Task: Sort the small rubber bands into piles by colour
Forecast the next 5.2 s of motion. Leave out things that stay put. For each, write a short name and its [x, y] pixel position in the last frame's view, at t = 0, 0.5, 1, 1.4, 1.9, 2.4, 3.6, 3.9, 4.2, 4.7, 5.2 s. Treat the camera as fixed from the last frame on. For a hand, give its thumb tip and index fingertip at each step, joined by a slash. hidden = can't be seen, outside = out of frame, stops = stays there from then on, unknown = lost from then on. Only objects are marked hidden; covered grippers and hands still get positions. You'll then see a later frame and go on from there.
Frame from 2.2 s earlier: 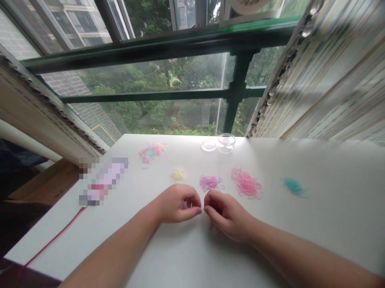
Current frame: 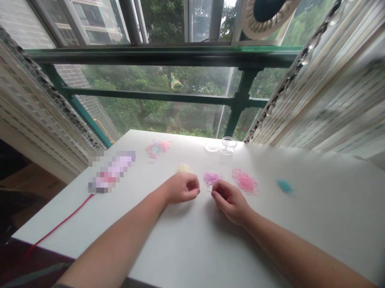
small teal rubber band: [209, 191] [258, 175] [291, 185] hidden hidden hidden hidden hidden hidden hidden hidden
small purple rubber band: hidden hidden hidden hidden hidden [155, 160] [197, 178] [208, 184] [213, 190] stops
left hand: [197, 191]/[196, 193] [175, 163]/[173, 162] [141, 153]/[146, 148] [152, 164]/[151, 160] [151, 164]/[152, 164] [153, 166]/[155, 165] [194, 182]/[198, 180] [206, 188]/[209, 184] [212, 194]/[216, 193] [215, 193]/[212, 191] [212, 194]/[213, 190]
right hand: [213, 193]/[215, 197] [260, 179]/[258, 180] [291, 184]/[292, 181] [262, 192]/[262, 192] [229, 210]/[231, 213] [227, 211]/[231, 215] [212, 203]/[214, 206] [213, 199]/[212, 194] [216, 195]/[215, 191] [217, 195]/[214, 194] [219, 193]/[217, 194]

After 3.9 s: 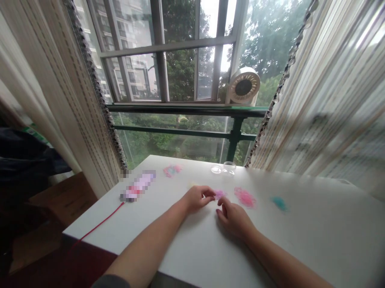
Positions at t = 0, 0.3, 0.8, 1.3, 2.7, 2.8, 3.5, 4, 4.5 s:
small purple rubber band: [215, 197] [220, 203] stops
left hand: [214, 200]/[216, 197] [219, 205]/[223, 205] [221, 204]/[219, 203] [219, 206]/[220, 203] [220, 205]/[218, 204] [220, 205]/[218, 204] [220, 205]/[218, 205] [219, 205]/[218, 205] [217, 203]/[216, 204]
right hand: [220, 212]/[219, 208] [222, 207]/[221, 204] [224, 208]/[221, 206] [225, 205]/[223, 207] stops

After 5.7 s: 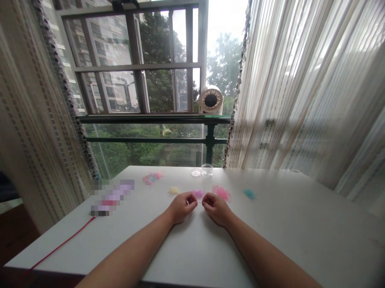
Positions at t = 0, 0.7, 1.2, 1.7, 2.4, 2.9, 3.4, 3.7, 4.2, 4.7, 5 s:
small purple rubber band: [200, 202] [200, 204] [200, 205] [200, 204] [197, 197] [196, 185] [197, 189] hidden hidden hidden hidden
left hand: [197, 204]/[196, 205] [198, 205]/[199, 201] [198, 206]/[198, 207] [196, 205]/[197, 203] [195, 198]/[196, 198] [194, 186]/[195, 187] [196, 189]/[197, 190] [190, 181]/[193, 182] [144, 177]/[147, 177] [151, 191]/[153, 188] [151, 188]/[154, 187]
right hand: [204, 205]/[204, 206] [203, 206]/[202, 208] [204, 206]/[203, 208] [205, 205]/[204, 207] [205, 204]/[205, 205] [212, 209]/[217, 210] stops

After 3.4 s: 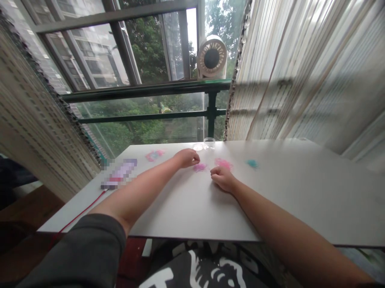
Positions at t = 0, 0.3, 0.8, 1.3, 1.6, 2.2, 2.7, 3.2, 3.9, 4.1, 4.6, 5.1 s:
small pink rubber band: hidden hidden hidden [156, 162] [155, 161] [207, 171] [205, 174] stops
left hand: [198, 162]/[199, 163] [191, 155]/[194, 156] [145, 154]/[148, 154] [154, 167]/[156, 164] [154, 164]/[156, 163] [208, 173]/[208, 173] [206, 178]/[205, 176] [203, 176]/[205, 176] [203, 177]/[203, 180] stops
right hand: [214, 178]/[220, 178] [214, 178]/[219, 178] [214, 179]/[219, 179] [213, 179]/[219, 179] [213, 178]/[219, 179] [208, 176]/[209, 173] [207, 177]/[205, 175] [207, 174]/[207, 176] stops

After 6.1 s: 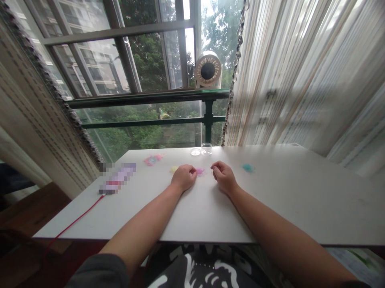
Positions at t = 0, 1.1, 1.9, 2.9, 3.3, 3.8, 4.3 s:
left hand: [196, 173]/[196, 174] [199, 185]/[200, 184] [199, 185]/[200, 185] [198, 185]/[199, 186] [198, 185]/[199, 187] [194, 175]/[194, 171] [163, 161]/[164, 153]
right hand: [213, 169]/[212, 170] [222, 168]/[218, 167] [221, 170]/[216, 166] [223, 168]/[218, 168] [233, 159]/[230, 158] [245, 157]/[242, 164] [244, 164]/[240, 165]

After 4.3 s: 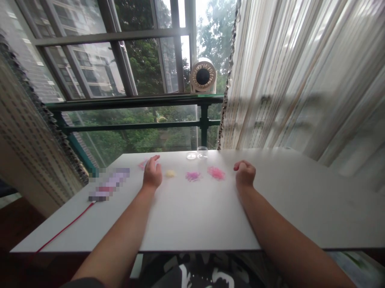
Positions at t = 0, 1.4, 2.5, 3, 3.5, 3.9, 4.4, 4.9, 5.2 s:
small pale rubber band: hidden hidden [153, 175] [156, 171] [197, 187] [199, 190] stops
left hand: [158, 165]/[160, 157] [150, 174]/[151, 170] [152, 178]/[153, 176] [156, 171]/[157, 172] [197, 188]/[196, 188] [200, 192]/[198, 194] [201, 193]/[198, 194] [199, 198]/[199, 192] [198, 193]/[198, 193]
right hand: [240, 168]/[237, 169] [217, 180]/[215, 185] [216, 180]/[215, 185] [215, 181]/[213, 186] [203, 194]/[202, 191] [200, 194]/[202, 193] [201, 193]/[202, 193] stops

